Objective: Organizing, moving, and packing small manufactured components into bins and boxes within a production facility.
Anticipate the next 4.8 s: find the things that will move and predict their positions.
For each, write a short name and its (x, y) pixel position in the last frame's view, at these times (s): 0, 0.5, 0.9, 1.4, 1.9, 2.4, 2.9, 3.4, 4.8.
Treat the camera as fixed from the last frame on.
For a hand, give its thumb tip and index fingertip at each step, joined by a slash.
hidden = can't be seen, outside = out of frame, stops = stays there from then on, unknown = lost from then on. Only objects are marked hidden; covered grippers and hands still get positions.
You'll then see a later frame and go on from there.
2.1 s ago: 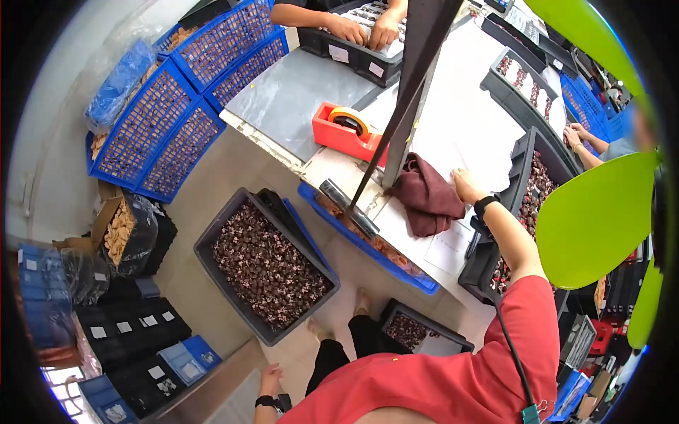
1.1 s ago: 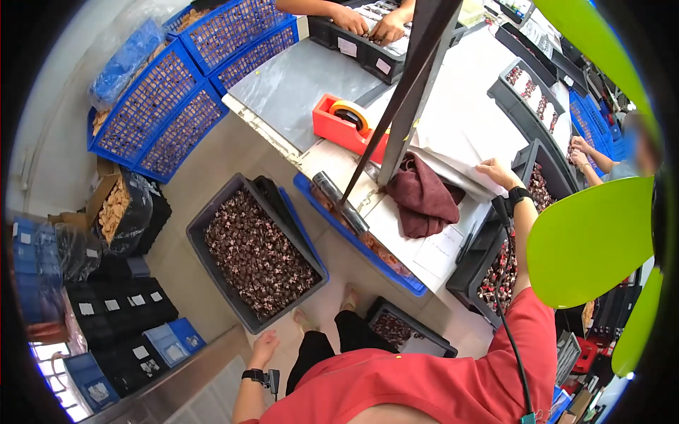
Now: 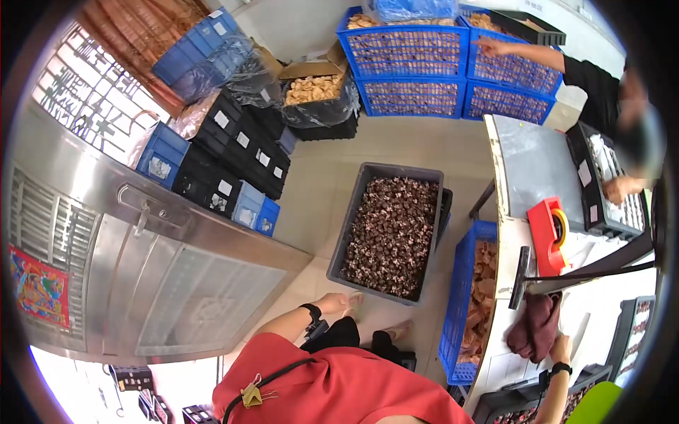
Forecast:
stainless steel door: (159, 260) (159, 260) (159, 260) (159, 260) (140, 254) (140, 262) (217, 286) stops
left hand: (347, 308)/(347, 302) (325, 303)/(322, 299) (320, 303)/(320, 298) (308, 294)/(306, 287) (244, 249)/(236, 231) (242, 273)/(242, 267) (267, 246)/(268, 248) (275, 190)/(278, 196) (305, 80)/(302, 83)
right hand: (554, 341)/(556, 343) (554, 350)/(555, 349) (557, 334)/(557, 337) (557, 341)/(559, 339) (521, 365)/(522, 371) (352, 222)/(355, 223) (401, 158)/(404, 161) (328, 87)/(331, 89) (326, 57)/(328, 60)

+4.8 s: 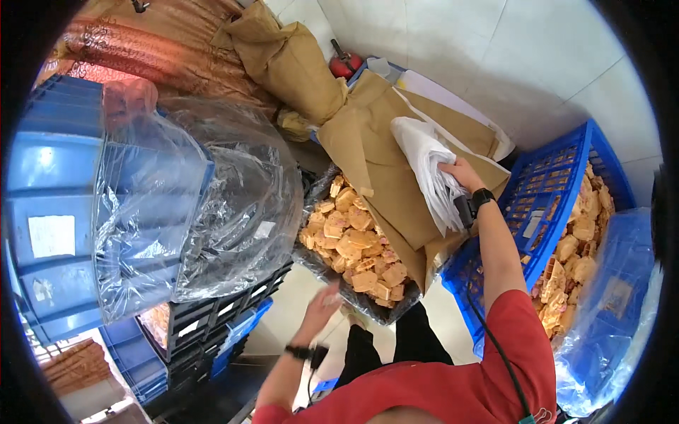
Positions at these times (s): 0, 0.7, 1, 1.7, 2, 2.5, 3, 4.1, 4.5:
large stack of white liner sheets: (430, 170) (420, 178) (417, 176) (389, 175) (383, 176) (380, 175) (377, 179) (376, 176) (388, 165)
small bunch of white liner sheets: hidden hidden hidden (444, 181) (438, 181) (442, 175) (439, 169) (434, 152) (444, 167)
left hand: (340, 304)/(333, 288) (392, 185)/(387, 186) (386, 186)/(385, 189) (350, 201)/(356, 207) (346, 203)/(349, 203) (344, 207)/(352, 204) (343, 202)/(353, 198) (354, 191)/(356, 192) (361, 190)/(366, 188)
right hand: (435, 167)/(435, 164) (445, 142)/(461, 125) (413, 210)/(420, 187) (417, 207)/(416, 203) (418, 209)/(417, 205) (415, 204)/(421, 188) (403, 178)/(402, 181) (437, 145)/(433, 153) (393, 191)/(397, 181)

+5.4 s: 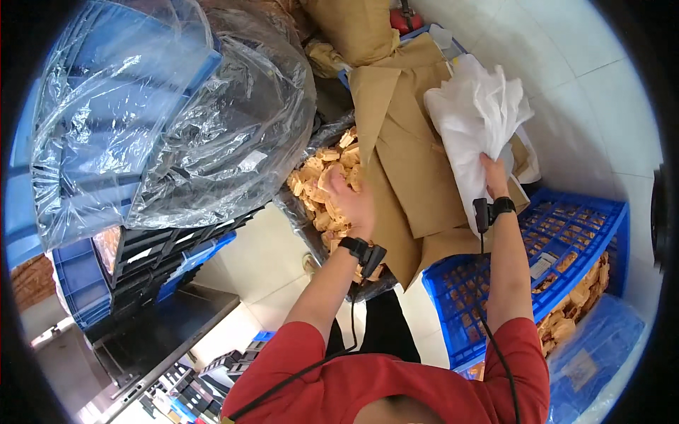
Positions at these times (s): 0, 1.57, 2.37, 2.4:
large stack of white liner sheets: (475, 127) (409, 138) (309, 236) (306, 241)
small bunch of white liner sheets: hidden (476, 133) (459, 163) (459, 163)
left hand: (368, 178)/(341, 168) (391, 149)/(397, 149) (268, 273)/(282, 259) (266, 277)/(279, 262)
right hand: (480, 155)/(478, 154) (467, 140)/(466, 145) (390, 182)/(413, 160) (381, 187)/(404, 164)

